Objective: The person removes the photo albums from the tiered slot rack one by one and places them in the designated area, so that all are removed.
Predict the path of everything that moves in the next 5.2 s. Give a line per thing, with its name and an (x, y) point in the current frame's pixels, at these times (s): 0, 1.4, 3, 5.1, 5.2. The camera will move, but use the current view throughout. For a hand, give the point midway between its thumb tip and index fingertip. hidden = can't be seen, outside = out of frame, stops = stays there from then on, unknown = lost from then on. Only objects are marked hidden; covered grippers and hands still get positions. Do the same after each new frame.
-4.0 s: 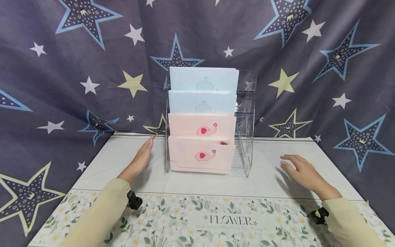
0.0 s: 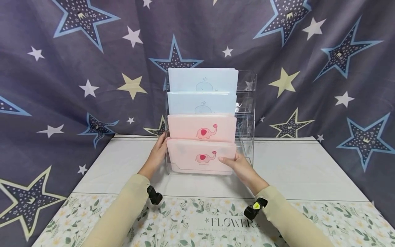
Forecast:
pink elephant photo album stack: (202, 157) (239, 132) (301, 141) (287, 154) (286, 154)
right hand: (215, 155) (259, 124) (319, 128) (310, 158) (309, 158)

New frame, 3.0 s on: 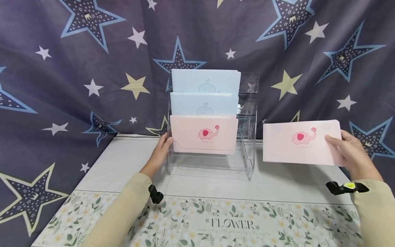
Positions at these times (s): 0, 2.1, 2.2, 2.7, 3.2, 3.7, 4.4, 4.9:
pink elephant photo album stack: (302, 143) (288, 155) stops
right hand: (321, 131) (311, 160) (311, 160) (310, 159) (309, 150) (302, 136) (266, 121) (240, 124)

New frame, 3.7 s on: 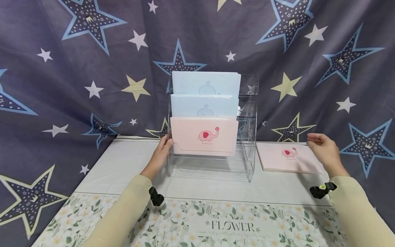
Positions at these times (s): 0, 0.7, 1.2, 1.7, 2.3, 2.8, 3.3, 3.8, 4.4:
right hand: (302, 137) (266, 123) (240, 126) (232, 129) (228, 132) (220, 138) (216, 138) (216, 137) (220, 132)

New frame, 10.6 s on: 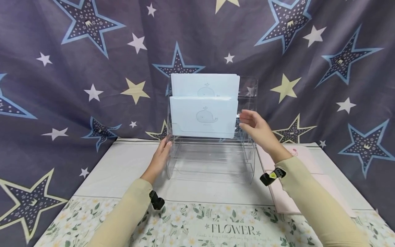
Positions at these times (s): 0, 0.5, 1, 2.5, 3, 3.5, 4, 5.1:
blue whale photo album stack: (204, 117) (204, 117) (203, 117) (202, 118) (204, 115) (212, 110) (219, 111) (237, 161)
right hand: (237, 118) (232, 116) (229, 115) (216, 117) (220, 112) (228, 108) (236, 108) (256, 153)

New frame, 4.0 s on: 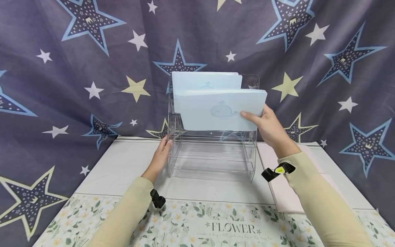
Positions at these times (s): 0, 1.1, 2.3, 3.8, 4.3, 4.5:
blue whale photo album stack: (220, 110) (239, 160) (240, 202) stops
blue whale photo album stack: (207, 84) (207, 84) (207, 84) (207, 84) (207, 84) (206, 93)
right hand: (237, 107) (257, 153) (258, 194) (247, 112) (237, 94) (234, 90)

